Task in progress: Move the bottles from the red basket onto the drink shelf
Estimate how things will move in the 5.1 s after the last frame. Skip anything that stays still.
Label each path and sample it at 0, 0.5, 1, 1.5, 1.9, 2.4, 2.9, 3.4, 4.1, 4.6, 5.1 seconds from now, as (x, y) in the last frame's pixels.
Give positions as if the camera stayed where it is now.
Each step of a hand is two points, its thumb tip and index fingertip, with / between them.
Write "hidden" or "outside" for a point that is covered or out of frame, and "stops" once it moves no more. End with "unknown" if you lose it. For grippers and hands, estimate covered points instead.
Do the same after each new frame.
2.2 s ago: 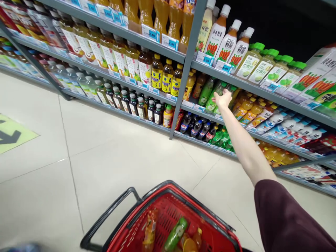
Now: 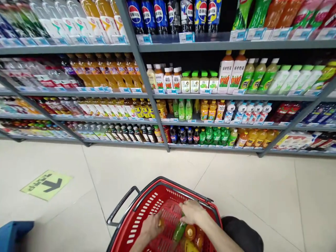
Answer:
orange juice bottle with yellow cap: (159, 223) (163, 220) (180, 199) (173, 183) (174, 181) (176, 181) (176, 186) (173, 191) (163, 202) (162, 203) (165, 199)
left hand: (160, 228)/(162, 216) (149, 218)/(146, 213) (157, 195)/(166, 195) (147, 184)/(156, 179) (148, 182)/(154, 176) (148, 183)/(156, 178) (150, 187)/(157, 183) (148, 188)/(155, 184) (145, 189)/(151, 183) (142, 189)/(145, 189) (143, 187)/(150, 189)
right hand: (182, 224)/(181, 208) (165, 237)/(161, 215) (168, 224)/(171, 217) (178, 201)/(178, 195) (179, 200)/(177, 197) (185, 190)/(174, 205) (181, 202)/(175, 226) (180, 202)/(170, 222) (160, 230)/(166, 203) (159, 234)/(170, 206) (171, 207)/(163, 223)

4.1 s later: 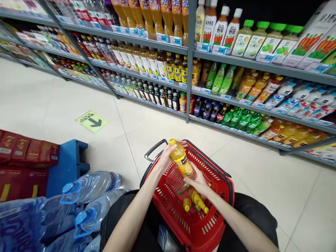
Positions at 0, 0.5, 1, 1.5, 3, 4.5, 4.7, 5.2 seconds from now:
orange juice bottle with yellow cap: (182, 160) (182, 161) (183, 162) (182, 160) (189, 165) (187, 162) (186, 161) (186, 166)
left hand: (178, 145)/(182, 143) (175, 145)/(177, 146) (175, 143)/(180, 146) (178, 142)/(182, 145) (177, 143)/(187, 151) (177, 144)/(184, 147) (177, 145)/(184, 147) (191, 160)/(193, 160)
right hand: (184, 180)/(187, 162) (183, 182)/(192, 165) (196, 167)/(186, 176) (189, 178)/(194, 167) (196, 184)/(194, 186) (193, 174)/(201, 166) (192, 175)/(199, 164) (187, 177)/(189, 166)

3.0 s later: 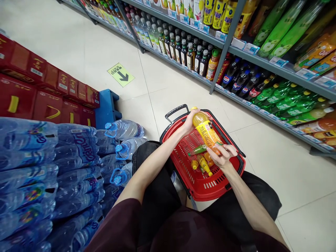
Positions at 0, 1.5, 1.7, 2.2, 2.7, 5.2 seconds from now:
orange juice bottle with yellow cap: (207, 132) (206, 128) (206, 128) (203, 132) (210, 140) (256, 15)
left hand: (199, 106)/(208, 118) (200, 107)/(206, 113) (200, 108)/(206, 112) (211, 127)/(213, 128) (216, 146)/(220, 141) unknown
right hand: (208, 151)/(206, 152) (207, 142)/(219, 136) (206, 142)/(217, 135) (200, 143)/(204, 133) (206, 143)/(205, 138) (236, 35)/(239, 37)

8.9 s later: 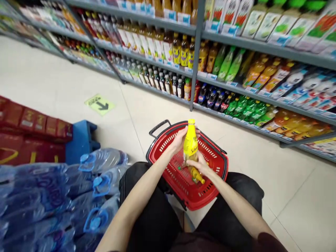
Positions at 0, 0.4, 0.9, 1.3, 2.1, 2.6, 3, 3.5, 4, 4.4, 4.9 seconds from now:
yellow Schweppes bottle: (191, 143) (189, 136) (194, 136) (190, 139) (190, 138) (191, 137) (189, 138) (188, 137) (188, 145) (187, 144) (186, 142)
left hand: (189, 127)/(197, 127) (186, 122)/(193, 123) (189, 120)/(196, 120) (187, 122)/(195, 122) (186, 121)/(195, 122) (186, 122)/(194, 124) (187, 123)/(194, 125) (183, 124)/(187, 122) (186, 130)/(191, 130) (186, 129)/(191, 129) (184, 123)/(191, 123)
right hand: (185, 160)/(188, 153) (181, 156)/(187, 146) (184, 154)/(189, 146) (182, 155)/(189, 149) (183, 153)/(192, 147) (186, 152)/(196, 141) (182, 155)/(189, 147) (197, 143)/(188, 148) (189, 156)/(186, 166) (187, 156)/(185, 165) (189, 152)/(181, 160)

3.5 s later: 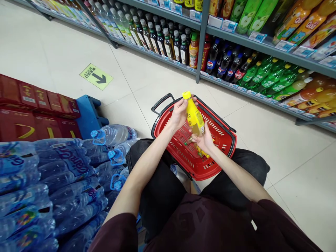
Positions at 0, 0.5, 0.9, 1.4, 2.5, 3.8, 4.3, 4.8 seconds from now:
yellow Schweppes bottle: (194, 115) (194, 124) (193, 123) (192, 120) (188, 115) (191, 116) (196, 120) (205, 117)
left hand: (188, 98)/(193, 96) (191, 106)/(198, 106) (192, 105)/(197, 104) (188, 97)/(198, 98) (178, 90)/(190, 92) (187, 96)/(195, 99) (201, 114)/(203, 112) (204, 130)/(206, 110)
right hand: (203, 121)/(193, 127) (194, 134)/(191, 145) (192, 134)/(190, 144) (194, 130)/(186, 139) (191, 134)/(194, 131) (191, 136)/(196, 128) (188, 126)/(194, 119) (208, 111)/(206, 111)

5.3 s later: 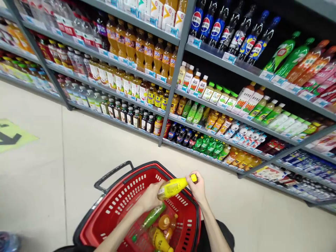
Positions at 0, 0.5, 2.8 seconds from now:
yellow Schweppes bottle: (175, 187) (203, 154) (206, 113)
left hand: (161, 203)/(168, 188) (166, 190)/(168, 184) unknown
right hand: (185, 176)/(188, 178) (211, 142)/(218, 144) (204, 118)/(208, 115)

